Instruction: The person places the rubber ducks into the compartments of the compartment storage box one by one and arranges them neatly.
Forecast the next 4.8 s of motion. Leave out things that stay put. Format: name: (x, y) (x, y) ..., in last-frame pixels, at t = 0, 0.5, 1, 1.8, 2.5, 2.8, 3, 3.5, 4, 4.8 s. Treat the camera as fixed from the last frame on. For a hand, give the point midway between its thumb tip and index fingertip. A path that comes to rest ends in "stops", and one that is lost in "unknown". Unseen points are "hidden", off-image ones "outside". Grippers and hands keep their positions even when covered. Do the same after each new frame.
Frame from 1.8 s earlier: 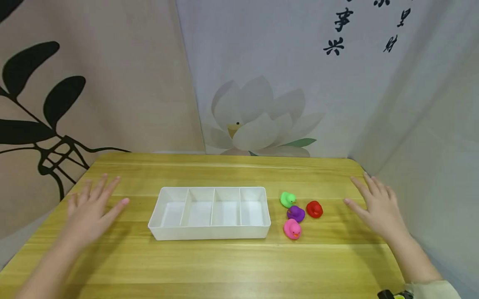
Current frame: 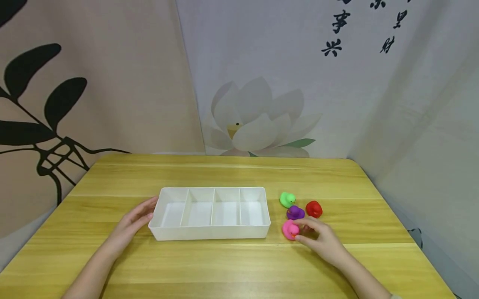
pink rubber duck: (290, 230) (292, 231) (287, 224) (232, 214) (198, 212) (190, 208) (188, 206) (180, 203) (173, 205) (172, 211)
right hand: (289, 230) (291, 231) (284, 224) (227, 214) (191, 211) (183, 208) (181, 205) (173, 202) (166, 203) (165, 207)

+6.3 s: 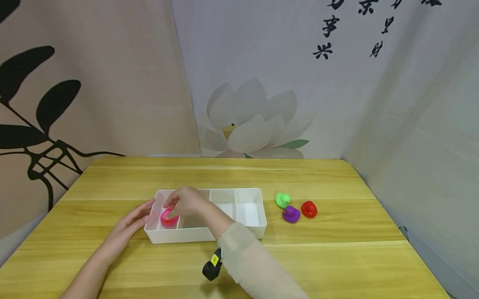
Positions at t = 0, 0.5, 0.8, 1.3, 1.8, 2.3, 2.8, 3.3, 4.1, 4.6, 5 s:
right hand: (160, 213) (162, 208) (169, 205) (194, 202) (233, 206) (270, 216) (302, 213) (310, 211) (307, 208) stops

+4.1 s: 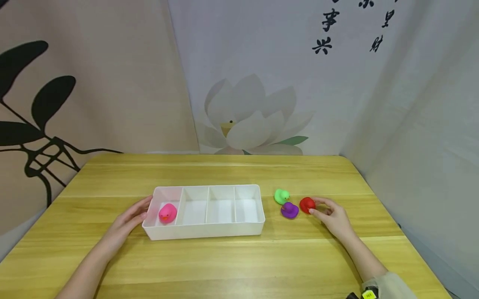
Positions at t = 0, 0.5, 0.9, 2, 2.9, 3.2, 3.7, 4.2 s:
red rubber duck: (308, 205) (306, 206) (308, 204) (294, 199) (251, 199) (238, 199) (215, 199) (198, 200)
right hand: (306, 204) (304, 204) (306, 204) (293, 199) (248, 198) (234, 198) (211, 198) (193, 198)

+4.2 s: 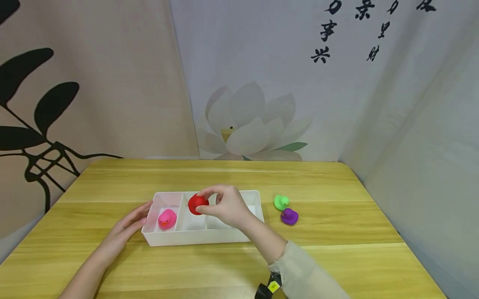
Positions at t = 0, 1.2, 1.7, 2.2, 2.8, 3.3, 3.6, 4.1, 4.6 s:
red rubber duck: (198, 204) (194, 212) (195, 217) stops
right hand: (193, 203) (188, 209) (188, 216) (188, 217) (188, 211) (198, 205) (211, 205) (239, 207) (270, 210)

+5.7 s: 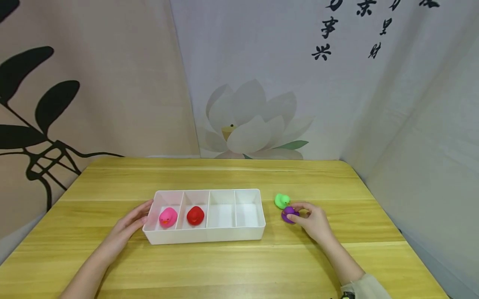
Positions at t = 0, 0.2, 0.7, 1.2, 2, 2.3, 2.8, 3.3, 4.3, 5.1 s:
purple rubber duck: (290, 214) (290, 215) (290, 215) (291, 213) (280, 205) (273, 202) (255, 200) (238, 201) (223, 208) (223, 214)
right hand: (284, 211) (283, 211) (284, 212) (285, 211) (276, 204) (268, 201) (251, 200) (235, 200) (219, 208) (217, 213)

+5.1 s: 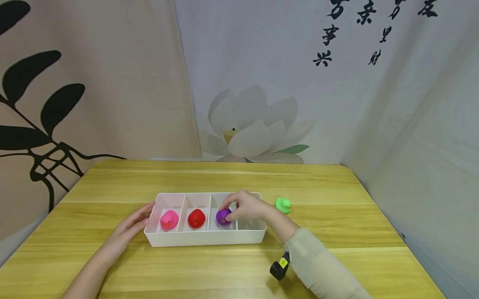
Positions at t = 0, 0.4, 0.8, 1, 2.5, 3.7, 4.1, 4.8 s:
right hand: (218, 215) (218, 217) (218, 216) (219, 212) (274, 202) (282, 203) stops

